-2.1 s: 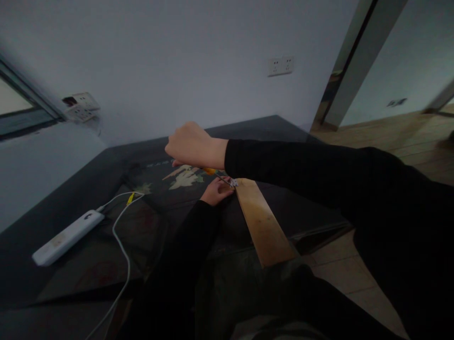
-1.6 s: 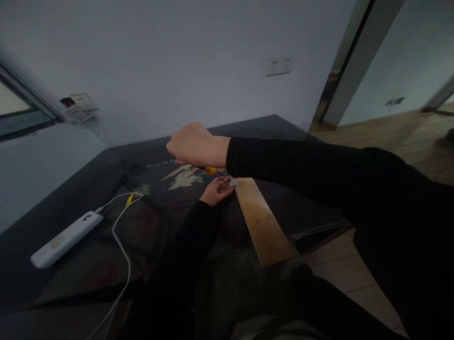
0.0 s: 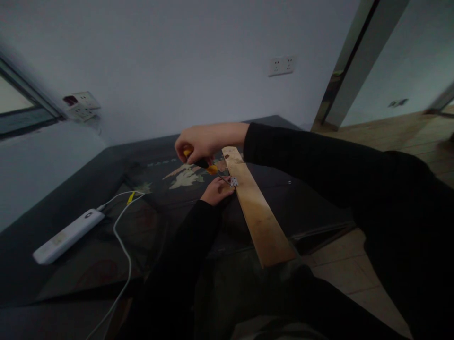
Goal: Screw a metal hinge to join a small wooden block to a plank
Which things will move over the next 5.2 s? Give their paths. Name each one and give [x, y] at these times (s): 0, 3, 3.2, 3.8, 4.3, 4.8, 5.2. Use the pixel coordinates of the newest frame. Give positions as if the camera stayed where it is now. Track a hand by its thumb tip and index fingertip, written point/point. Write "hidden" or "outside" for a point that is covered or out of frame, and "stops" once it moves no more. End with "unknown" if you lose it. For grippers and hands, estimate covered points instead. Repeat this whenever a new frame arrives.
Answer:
right hand: [189, 164]/[184, 162] [200, 166]/[197, 163] [192, 167]/[192, 155] [184, 164]/[188, 155] unknown

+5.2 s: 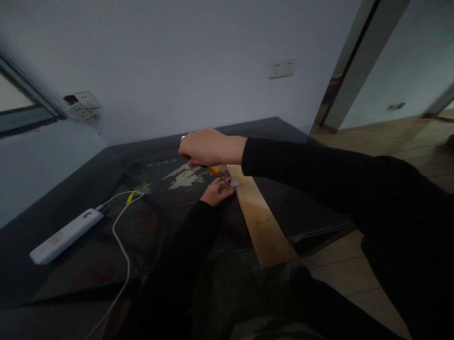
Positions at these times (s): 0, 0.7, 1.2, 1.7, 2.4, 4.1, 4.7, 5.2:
right hand: [191, 163]/[188, 160] [187, 159]/[188, 150] [193, 163]/[187, 162] [191, 166]/[183, 168] [190, 162]/[185, 155] [187, 166]/[192, 154] [186, 170]/[190, 159] [187, 165]/[189, 155]

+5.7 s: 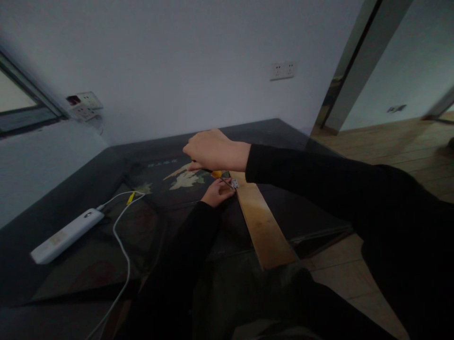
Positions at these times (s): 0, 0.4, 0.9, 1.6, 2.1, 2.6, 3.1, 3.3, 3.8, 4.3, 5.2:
yellow and black screwdriver: [213, 172] [212, 172] [211, 171] [213, 177] [213, 176] [213, 177] [212, 177] [214, 176] [214, 176] [213, 173] [292, 167]
left hand: [234, 194]/[233, 182] [233, 194]/[233, 182] [233, 194]/[233, 182] [234, 194]/[233, 184] [232, 194]/[228, 180] [226, 197]/[226, 188] [225, 199]/[230, 189] [225, 198]/[231, 189] [225, 197]/[232, 190] [225, 197]/[233, 190] [231, 197]/[239, 192]
right hand: [192, 168]/[192, 159] [190, 168]/[190, 153] [191, 168]/[186, 159] [185, 173]/[187, 163] [188, 173]/[188, 165] [188, 173]/[184, 162] [187, 172]/[183, 165] [186, 171]/[186, 155] [184, 169]/[187, 158] [189, 165]/[190, 154] [295, 174]/[290, 168]

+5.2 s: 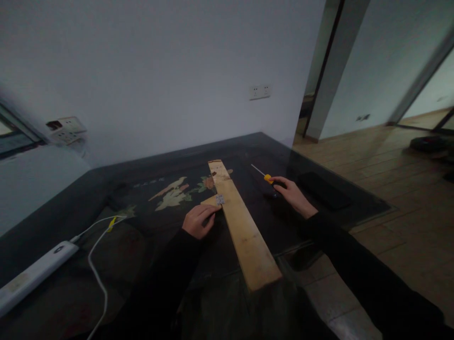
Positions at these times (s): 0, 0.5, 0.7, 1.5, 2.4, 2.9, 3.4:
yellow and black screwdriver: [270, 180] [281, 183] stops
wooden plank with hinged block: [238, 218] [238, 218] [238, 218] [238, 218] [243, 210] [254, 198] [261, 194]
left hand: [213, 215]/[221, 209] [219, 218]/[227, 213] [219, 218]/[227, 213] [215, 212]/[218, 206] [242, 218]/[233, 202] [259, 208]/[250, 191] [267, 202]/[259, 185]
right hand: [274, 186]/[270, 181] [282, 189]/[276, 184] [282, 190]/[277, 183] [277, 185]/[277, 176] [248, 207]/[246, 197] [260, 198]/[256, 190] [267, 192]/[263, 187]

